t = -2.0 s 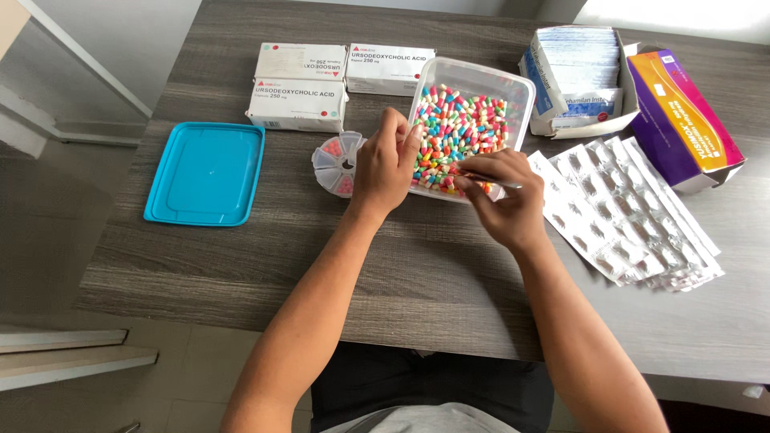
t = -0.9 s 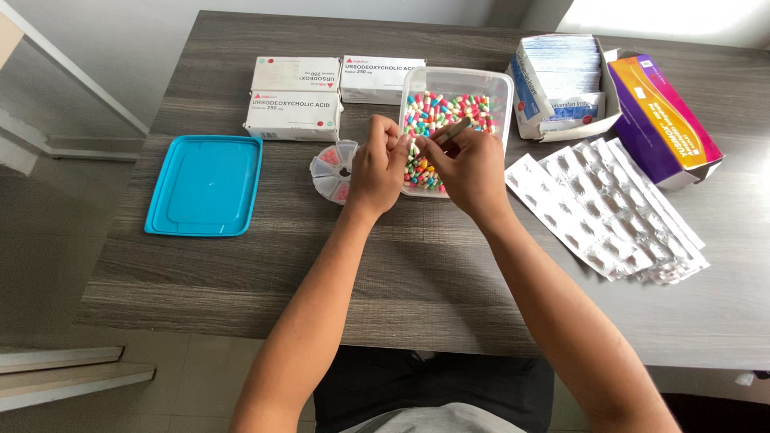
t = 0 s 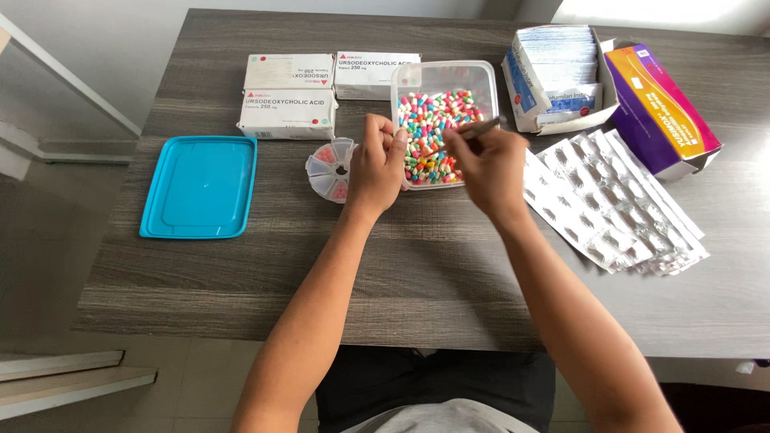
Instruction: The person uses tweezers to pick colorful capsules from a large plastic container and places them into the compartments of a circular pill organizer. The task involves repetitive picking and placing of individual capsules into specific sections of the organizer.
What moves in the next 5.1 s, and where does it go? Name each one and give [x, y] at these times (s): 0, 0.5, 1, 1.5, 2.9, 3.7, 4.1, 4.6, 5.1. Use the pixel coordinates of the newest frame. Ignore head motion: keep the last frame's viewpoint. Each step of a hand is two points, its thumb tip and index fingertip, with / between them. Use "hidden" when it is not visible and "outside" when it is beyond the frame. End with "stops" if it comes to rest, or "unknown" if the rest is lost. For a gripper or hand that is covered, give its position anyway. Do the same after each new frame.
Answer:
clear plastic container of colorful capsules: [445, 125] [447, 142] stops
metal tweezers: [469, 132] [505, 150] [508, 150] [422, 148] [403, 148] [389, 148] [395, 145] [465, 144] [536, 150]
small orange capsule: hidden hidden [459, 153] hidden [366, 170] [361, 170] [362, 169] hidden hidden
left hand: [405, 128]/[392, 129] [406, 133]/[396, 141] [373, 158]/[344, 107] [354, 162]/[339, 125] [346, 158]/[326, 118] [346, 156]/[326, 116] [346, 156]/[325, 118] [344, 153]/[317, 120] [343, 157]/[331, 134]
right hand: [447, 133]/[448, 138] [484, 143]/[485, 144] [489, 141]/[491, 143] [399, 149]/[408, 152] [380, 160]/[387, 151] [369, 161]/[374, 152] [373, 153]/[381, 148] [440, 148]/[443, 141] [515, 146]/[523, 146]

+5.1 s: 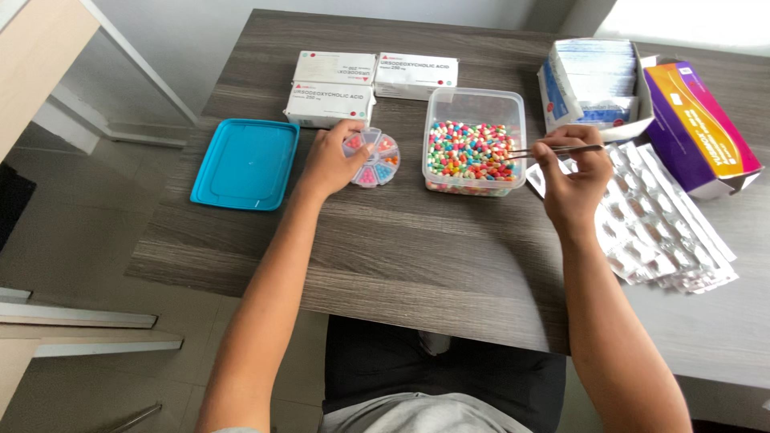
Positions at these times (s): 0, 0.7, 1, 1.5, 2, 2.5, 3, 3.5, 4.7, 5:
clear plastic container of colorful capsules: [474, 142] [476, 144] [476, 130] [480, 152] [490, 147] [502, 126] [499, 128] [497, 134] [500, 134] [495, 138]
metal tweezers: [553, 150] [586, 151] [607, 154] [595, 131] [568, 156] [573, 153] [664, 167] [554, 157] [516, 146] [535, 150]
round compartment pill organizer: [371, 158] [384, 148] stops
left hand: [370, 149]/[361, 128] [450, 149]/[420, 149] [428, 124]/[428, 116] [446, 109]/[469, 105] [465, 86]/[456, 69] [442, 114]/[445, 89] [436, 131]/[441, 96] [437, 134]/[439, 99] [440, 133]/[440, 104] [445, 133]/[440, 113]
right hand: [532, 145]/[541, 146] [574, 143]/[572, 142] [612, 141]/[582, 150] [574, 129]/[564, 139] [550, 152]/[548, 137] [554, 144]/[562, 126] [680, 161]/[644, 137] [525, 146]/[535, 131] [497, 140]/[502, 139] [523, 140]/[524, 143]

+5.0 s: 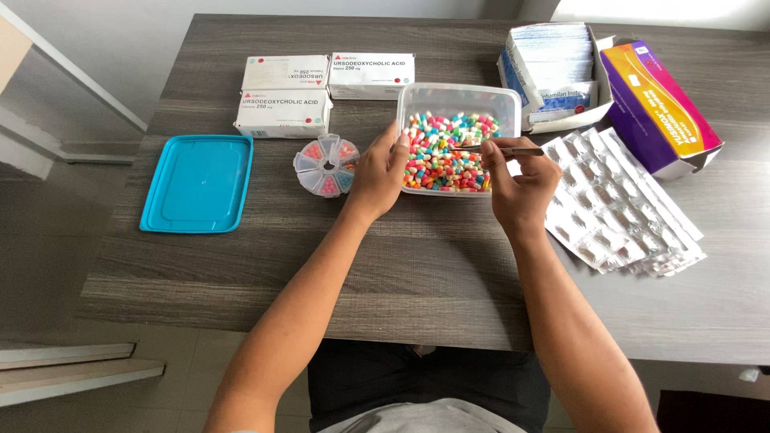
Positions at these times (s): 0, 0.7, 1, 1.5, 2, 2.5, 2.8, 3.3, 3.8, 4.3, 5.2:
metal tweezers: [497, 150] [498, 153] [499, 156] [395, 141] [360, 147] [370, 145] stops
round compartment pill organizer: [327, 166] [327, 166] [327, 166] [310, 166] [310, 162] [320, 164] [324, 164] [329, 165] [334, 166] [339, 167] [345, 169]
small orange capsule: hidden hidden [451, 156] [367, 160] [343, 166] stops
left hand: [405, 138]/[400, 116] [412, 135]/[400, 159] [370, 123]/[356, 108] [335, 157]/[327, 122] [338, 158]/[332, 127] [338, 158]/[334, 129] stops
right hand: [484, 141]/[486, 144] [487, 145]/[488, 146] [489, 148]/[487, 149] [381, 145]/[388, 142] [348, 152]/[352, 152] [359, 150]/[364, 153] [355, 152]/[359, 153] [351, 154]/[356, 154] [350, 152]/[355, 154] [349, 155]/[354, 156] [358, 155]/[360, 158]

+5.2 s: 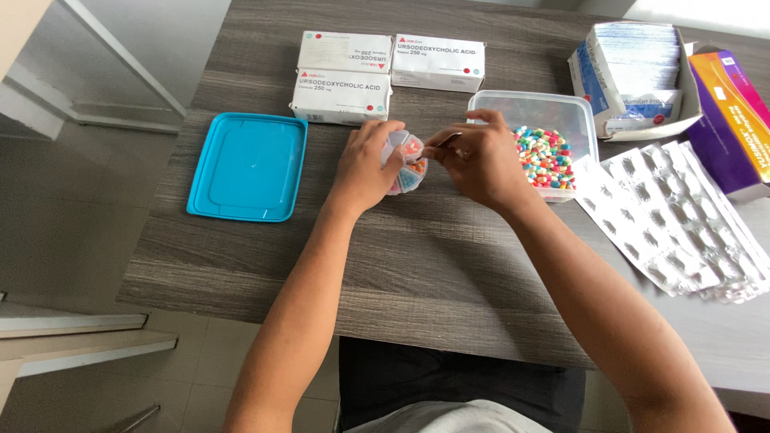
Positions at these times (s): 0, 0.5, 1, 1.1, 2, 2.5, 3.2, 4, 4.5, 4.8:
clear plastic container of colorful capsules: [533, 144] [533, 144] [533, 144] [533, 144] [536, 153] [548, 145] [554, 128] [545, 137] stops
metal tweezers: [439, 147] [440, 148] [635, 114] [701, 125] [620, 142] [615, 154] [619, 152] [611, 118] [531, 180] [551, 172]
round compartment pill organizer: [397, 162] [398, 163] [378, 162] stops
left hand: [402, 153]/[400, 124] [404, 154]/[400, 126] [430, 135]/[421, 123] [468, 133]/[443, 127] [493, 92]/[476, 95] [532, 72]/[509, 63] [491, 142]/[481, 99] [485, 153]/[469, 104] stops
right hand: [430, 152]/[431, 156] [427, 152]/[433, 157] [639, 103]/[628, 108] [709, 115]/[677, 124] [595, 144]/[589, 144] [591, 152]/[592, 150] [616, 149]/[603, 141] [594, 114]/[607, 106] [504, 174]/[509, 164] [519, 161]/[522, 153]

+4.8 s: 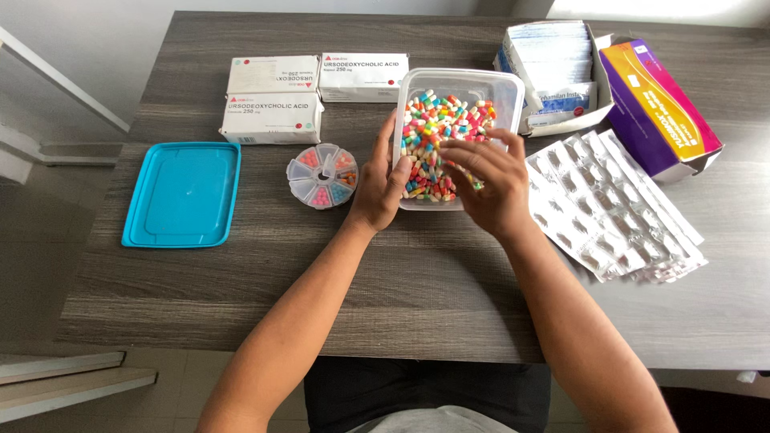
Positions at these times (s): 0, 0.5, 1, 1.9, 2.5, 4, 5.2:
clear plastic container of colorful capsules: [456, 138] [455, 136] [454, 135] [450, 131] [450, 131] [445, 118] [451, 137]
metal tweezers: [467, 172] [504, 146] [442, 195] [452, 199] [492, 167] [528, 145] [461, 185]
left hand: [405, 160]/[392, 115] [404, 158]/[391, 109] [403, 157]/[391, 107] [396, 150]/[391, 106] [398, 150]/[390, 108] [397, 140]/[385, 103] [394, 144]/[389, 102]
right hand: [437, 163]/[437, 156] [483, 139]/[486, 131] [421, 187]/[417, 182] [428, 188]/[425, 187] [466, 155]/[467, 152] [522, 128]/[525, 132] [431, 181]/[443, 157]

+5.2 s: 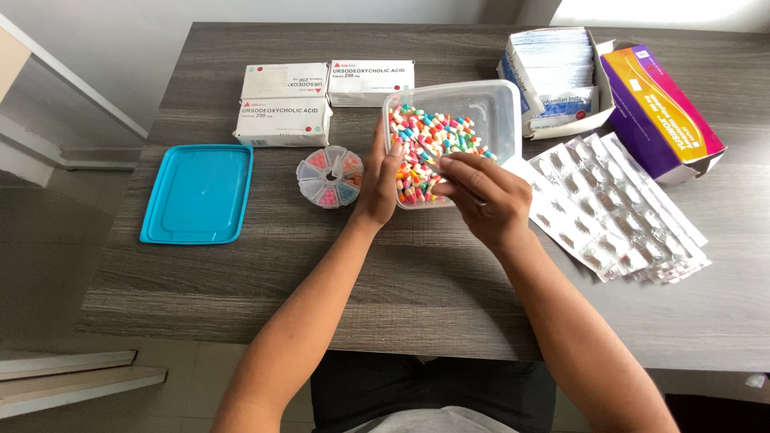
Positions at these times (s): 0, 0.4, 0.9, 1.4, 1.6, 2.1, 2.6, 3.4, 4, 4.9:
metal tweezers: [461, 188] [467, 170] [463, 194] [506, 167] [484, 182] [501, 169] [476, 183] [478, 182] [449, 207] [444, 199]
left hand: [397, 148]/[393, 107] [400, 151]/[388, 106] [396, 151]/[387, 106] [395, 149]/[385, 104] [396, 149]/[385, 105] [387, 145]/[378, 101] [392, 149]/[384, 102] [391, 147]/[380, 99] stops
right hand: [431, 183]/[443, 160] [443, 165]/[452, 147] [434, 190]/[441, 177] [472, 153]/[479, 151] [451, 173]/[460, 167] [471, 162]/[480, 153] [446, 173]/[452, 164] [449, 174]/[457, 171] [423, 203]/[430, 199] [427, 195]/[434, 193]

